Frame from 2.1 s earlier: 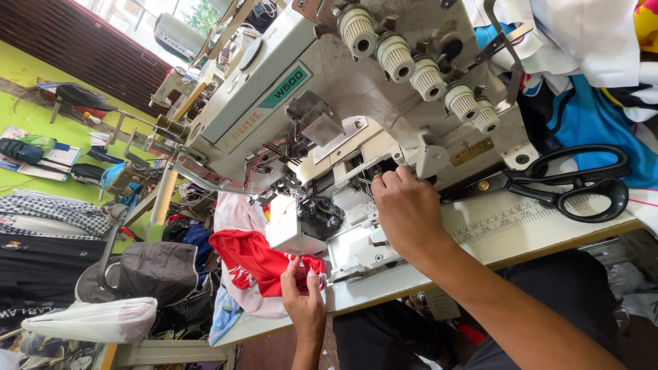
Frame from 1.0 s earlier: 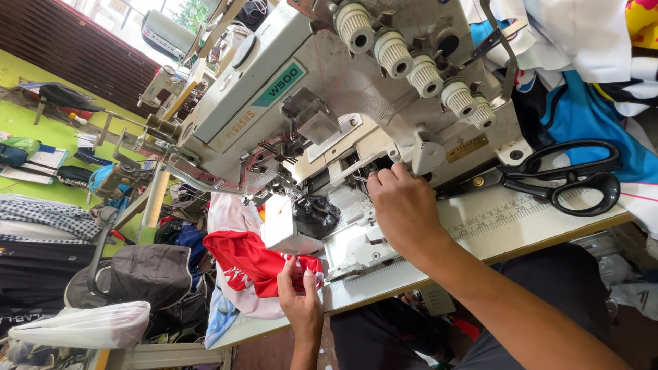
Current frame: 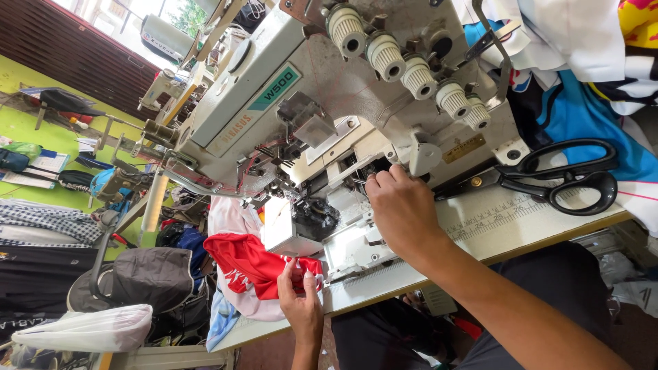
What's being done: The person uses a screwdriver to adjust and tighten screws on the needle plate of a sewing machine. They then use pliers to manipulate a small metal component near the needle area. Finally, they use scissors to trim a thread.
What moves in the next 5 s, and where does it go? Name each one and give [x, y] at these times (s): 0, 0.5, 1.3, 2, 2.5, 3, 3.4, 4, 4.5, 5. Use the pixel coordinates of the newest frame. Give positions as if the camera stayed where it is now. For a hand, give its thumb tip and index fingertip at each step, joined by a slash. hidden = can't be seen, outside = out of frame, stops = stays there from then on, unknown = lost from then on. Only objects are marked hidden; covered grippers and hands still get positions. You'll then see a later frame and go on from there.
left hand: [306, 274]/[294, 260] [306, 275]/[294, 260] [306, 274]/[295, 260] [305, 276]/[294, 261] [306, 276]/[294, 261] [305, 276]/[293, 261] [304, 276]/[293, 261] [297, 281]/[284, 267] [291, 283]/[278, 270] [292, 284]/[279, 270]
right hand: [393, 188]/[381, 200] [392, 188]/[380, 197] [388, 186]/[379, 200] [391, 189]/[378, 200] [389, 190]/[378, 200] [397, 191]/[381, 201] [392, 191]/[378, 196] [378, 191]/[375, 197] [381, 190]/[375, 198] [380, 190]/[368, 198]

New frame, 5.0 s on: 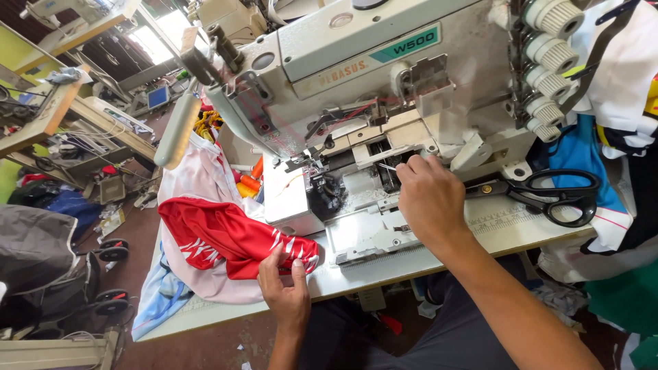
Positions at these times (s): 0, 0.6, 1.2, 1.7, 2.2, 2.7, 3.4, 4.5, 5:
metal tweezers: [389, 168] [397, 189] [389, 192] [388, 191] [391, 186] [403, 165] stops
left hand: [295, 262]/[282, 246] [337, 229]/[333, 211] [368, 178]/[371, 184] [369, 179]/[371, 186] [349, 179]/[353, 191] [326, 241]/[329, 255] [324, 254]/[323, 249] stops
right hand: [418, 178]/[406, 184] [422, 198]/[410, 193] [410, 198]/[405, 193] [408, 197]/[402, 193] [415, 194]/[407, 195] [427, 181]/[418, 180] [434, 182]/[422, 191] [434, 182]/[422, 192] [428, 178]/[419, 189]

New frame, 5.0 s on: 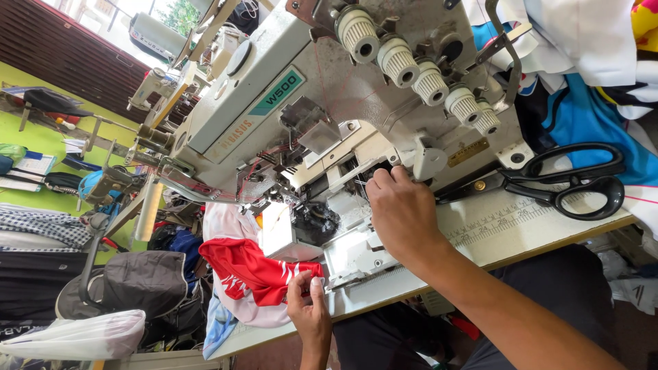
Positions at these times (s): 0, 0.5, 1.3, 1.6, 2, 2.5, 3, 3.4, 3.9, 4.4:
metal tweezers: [362, 183] [362, 185] [361, 185] [362, 186] [362, 186] [362, 186] [363, 187] [361, 186] [360, 185] [360, 202]
left hand: [313, 280]/[314, 274] [314, 280]/[315, 275] [313, 280]/[314, 274] [314, 281]/[314, 274] [314, 280]/[314, 274] [314, 280]/[315, 275] [313, 281]/[314, 275] [314, 282]/[314, 275] [313, 282]/[314, 274] [299, 278]/[304, 269]
right hand: [391, 189]/[381, 203] [387, 190]/[380, 204] [389, 192]/[379, 204] [390, 190]/[382, 206] [393, 194]/[380, 205] [391, 191]/[381, 206] [392, 194]/[382, 202] [390, 191]/[380, 202] [389, 190]/[379, 203] [405, 216]/[383, 222]

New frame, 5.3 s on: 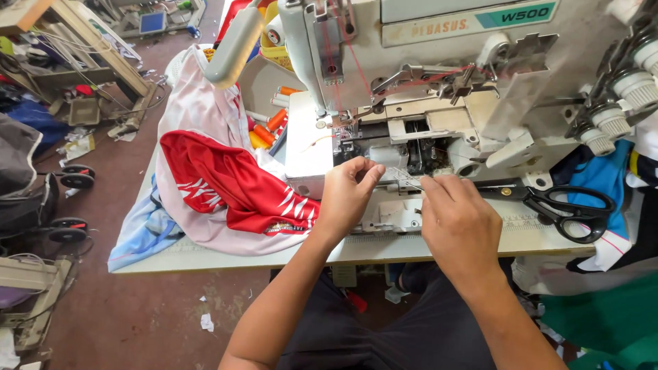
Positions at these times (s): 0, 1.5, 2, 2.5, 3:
metal tweezers: [403, 180] [432, 150] [436, 139] [436, 143] [438, 147]
left hand: [381, 167]/[380, 173] [316, 207]/[306, 232] [302, 215]/[305, 214] [312, 213]/[312, 212] [312, 215]/[312, 214]
right hand: [430, 191]/[423, 182] [461, 163]/[444, 159] [467, 156]/[449, 153] [466, 167]/[451, 162] [460, 162]/[448, 158]

